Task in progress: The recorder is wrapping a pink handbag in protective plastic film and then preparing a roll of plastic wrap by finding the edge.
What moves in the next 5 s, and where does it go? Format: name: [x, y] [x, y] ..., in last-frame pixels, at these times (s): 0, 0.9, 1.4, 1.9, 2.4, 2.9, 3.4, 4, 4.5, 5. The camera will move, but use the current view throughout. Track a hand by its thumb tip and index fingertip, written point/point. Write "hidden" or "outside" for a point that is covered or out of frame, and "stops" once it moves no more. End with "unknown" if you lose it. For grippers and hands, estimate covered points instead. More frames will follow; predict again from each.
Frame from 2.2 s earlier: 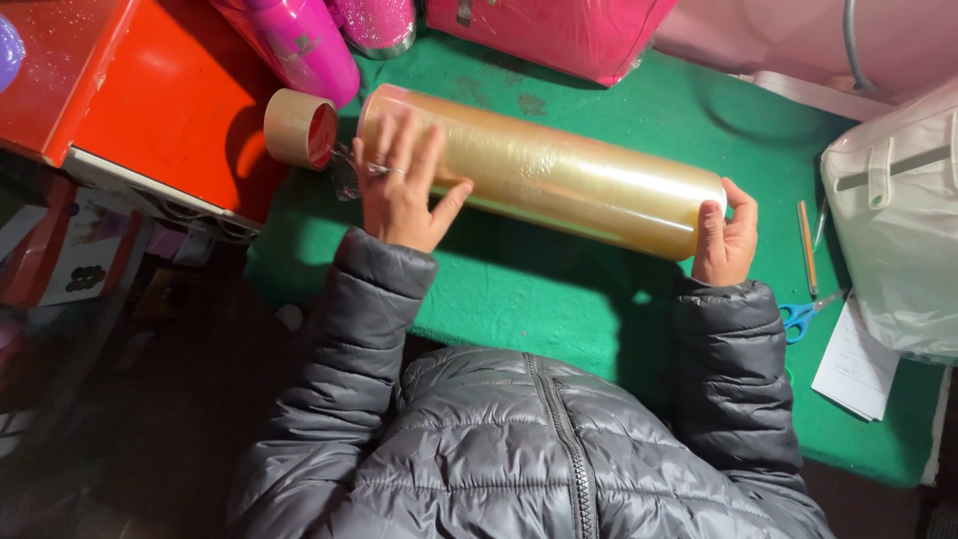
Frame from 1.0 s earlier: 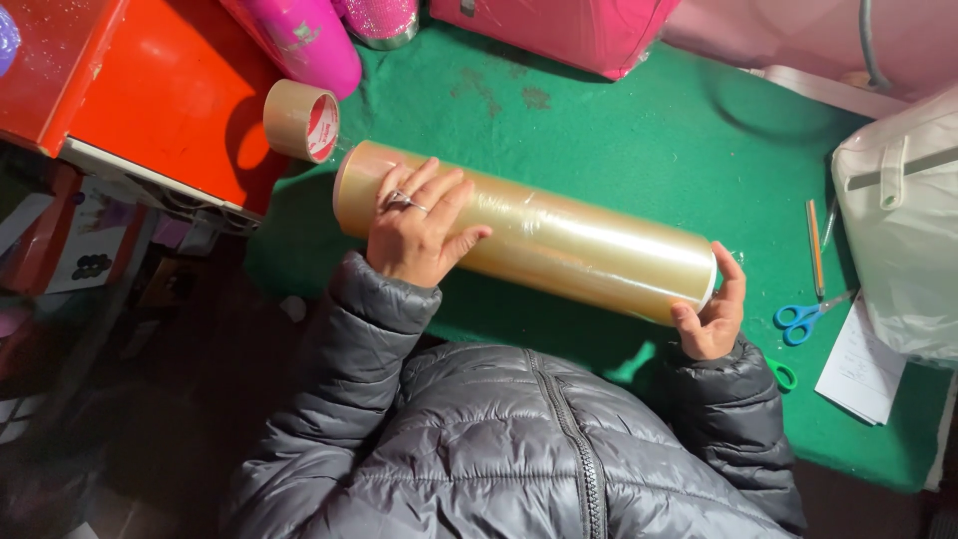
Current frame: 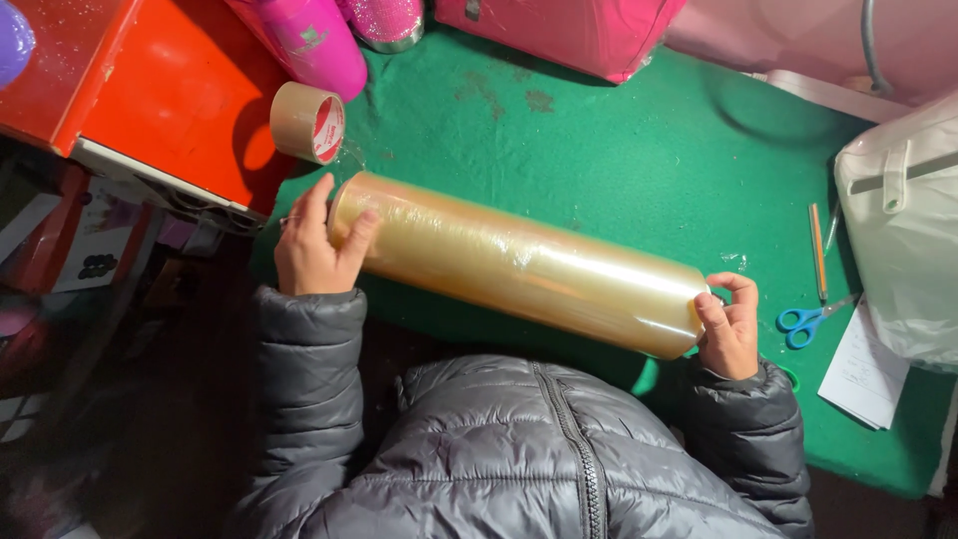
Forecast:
large roll of plastic wrap: [518, 265] [537, 204] [542, 188] [543, 181] [543, 182] [544, 188] [545, 187] [550, 172] stops
left hand: [379, 215]/[335, 175] [379, 194]/[365, 172] [393, 206]/[367, 178] [409, 208]/[377, 155] [493, 236]/[468, 162] [521, 230]/[503, 158] [518, 232]/[502, 161] [526, 205]/[506, 132] stops
right hand: [705, 299]/[717, 283] [678, 284]/[738, 213] [667, 263]/[727, 207] [619, 265]/[678, 197] [612, 268]/[655, 204] [613, 287]/[640, 231] [654, 231]/[649, 218] [648, 193]/[659, 192] [650, 182]/[662, 181] [643, 188]/[657, 187]

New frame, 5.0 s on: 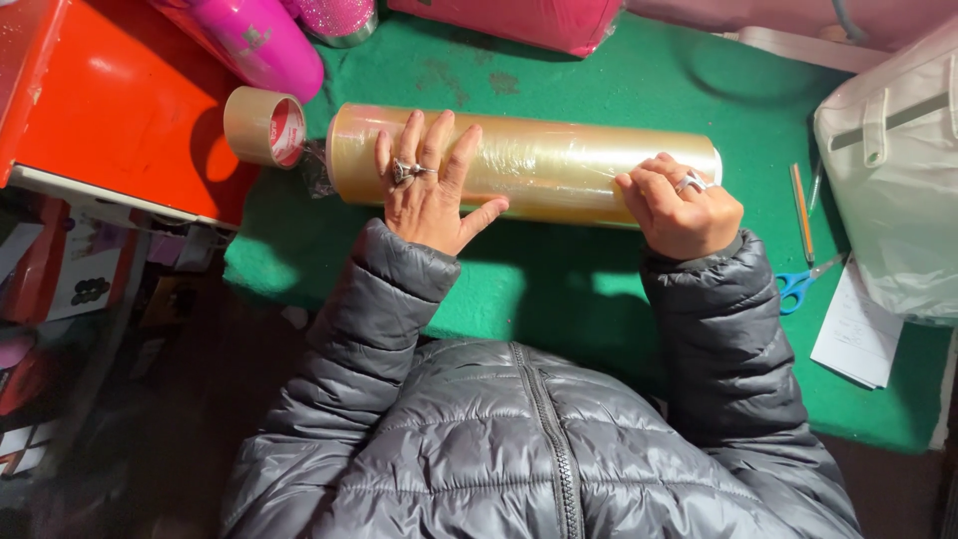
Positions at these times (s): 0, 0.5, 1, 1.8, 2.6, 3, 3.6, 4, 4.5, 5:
left hand: [504, 202]/[474, 129] [501, 203]/[471, 129] [500, 200]/[470, 126] [507, 207]/[484, 138] [534, 174]/[527, 173] [530, 172]/[531, 173] [552, 181]/[535, 168] [539, 170]/[533, 173] [589, 178]/[589, 162] [589, 182]/[589, 160]
right hand: [623, 178]/[637, 176] [625, 189]/[639, 162] [624, 177]/[614, 175] [622, 165]/[622, 172] [611, 167]/[612, 170] [611, 168]/[612, 170] [612, 169]/[612, 171] [612, 169]/[612, 171] [621, 184]/[623, 172] [599, 230]/[617, 183]

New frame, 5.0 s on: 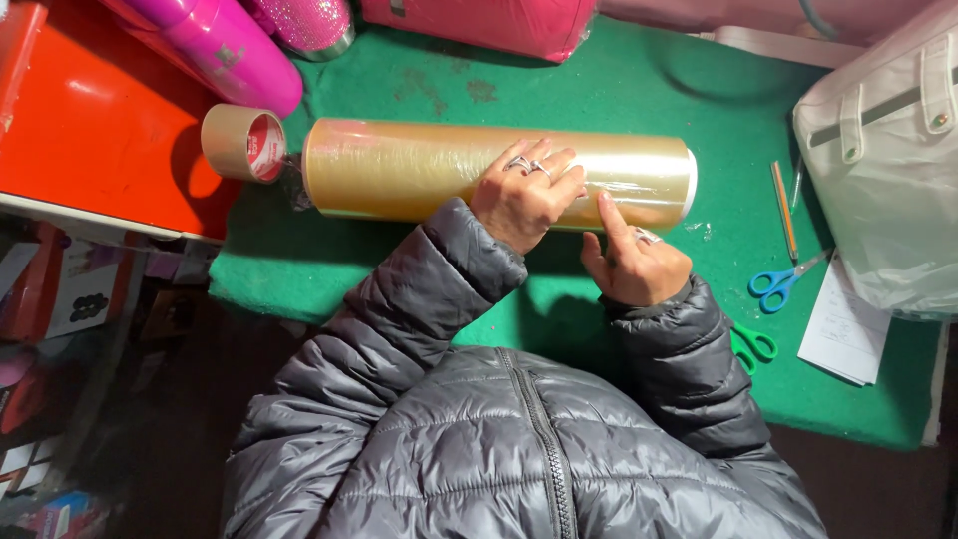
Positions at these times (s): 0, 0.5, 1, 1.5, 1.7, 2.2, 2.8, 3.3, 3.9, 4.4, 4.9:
left hand: [576, 189]/[575, 167] [570, 190]/[575, 171] [570, 193]/[577, 175] [569, 193]/[574, 178] [569, 191]/[573, 177] [572, 191]/[574, 181] [507, 175]/[505, 149] [505, 206]/[500, 167] [495, 210]/[498, 158] [446, 199]/[428, 154] [471, 220]/[464, 196]
right hand: [589, 235]/[604, 189] [591, 235]/[598, 194] [619, 238]/[647, 183] [673, 231]/[713, 187] [659, 235]/[672, 198] [673, 213]/[680, 203] [591, 196]/[596, 171] [567, 194]/[571, 172] [525, 196]/[518, 184] stops

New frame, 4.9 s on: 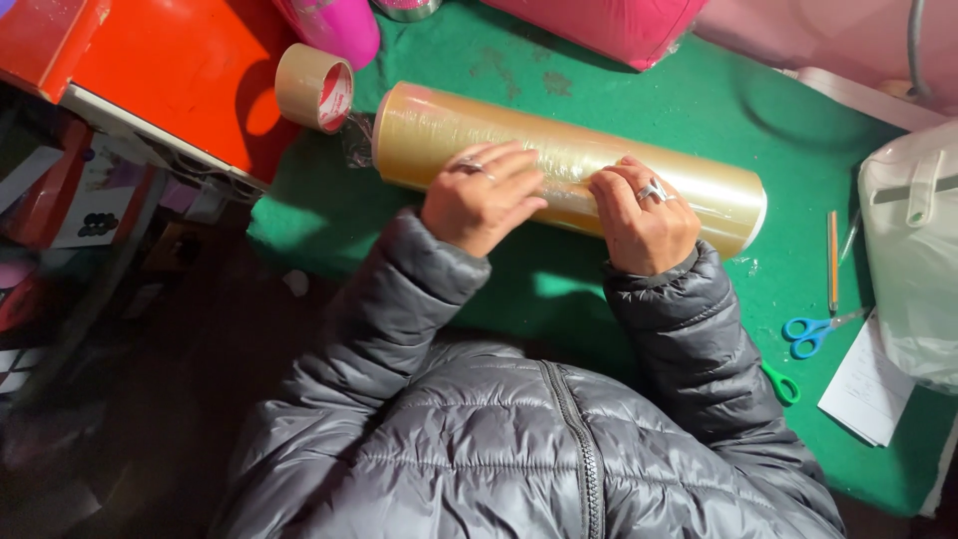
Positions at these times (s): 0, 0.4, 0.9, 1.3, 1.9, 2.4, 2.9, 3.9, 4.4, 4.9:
large roll of plastic wrap: [569, 169] [568, 173] [572, 178] [571, 182] [569, 184] [571, 184] [577, 190] [574, 212] [571, 220] [573, 244]
left hand: [536, 203]/[537, 176] [555, 189]/[559, 175] [559, 193]/[570, 174] [548, 195]/[564, 168] [488, 190]/[504, 162] [446, 175]/[457, 152] [435, 179]/[450, 154] [429, 184]/[440, 166] [422, 204]/[437, 180] [410, 203]/[431, 183]
right hand: [598, 186]/[598, 180] [595, 187]/[599, 182] [589, 191]/[581, 165] [587, 191]/[585, 177] [586, 192]/[584, 178] [591, 193]/[590, 180] [601, 206]/[593, 188] [669, 250]/[657, 226] [694, 266]/[687, 254] [741, 279]/[741, 278]

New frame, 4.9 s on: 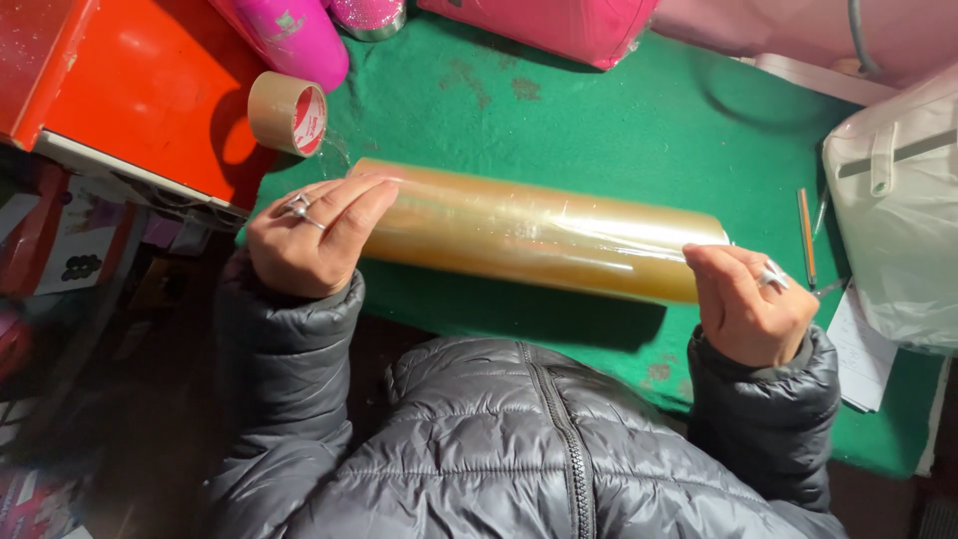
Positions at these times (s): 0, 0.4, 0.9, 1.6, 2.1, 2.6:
large roll of plastic wrap: [534, 232] [530, 262] [535, 289] [520, 273] stops
left hand: [372, 205]/[390, 182] [360, 185]/[366, 163] [372, 2]/outside [433, 30]/[432, 30] [434, 55]/[436, 56] [432, 61]/[431, 58]
right hand: [699, 254]/[698, 253] [756, 246]/[752, 235] [838, 129]/[840, 115] [653, 88]/[664, 84] [641, 102]/[654, 94] [663, 87]/[679, 83]

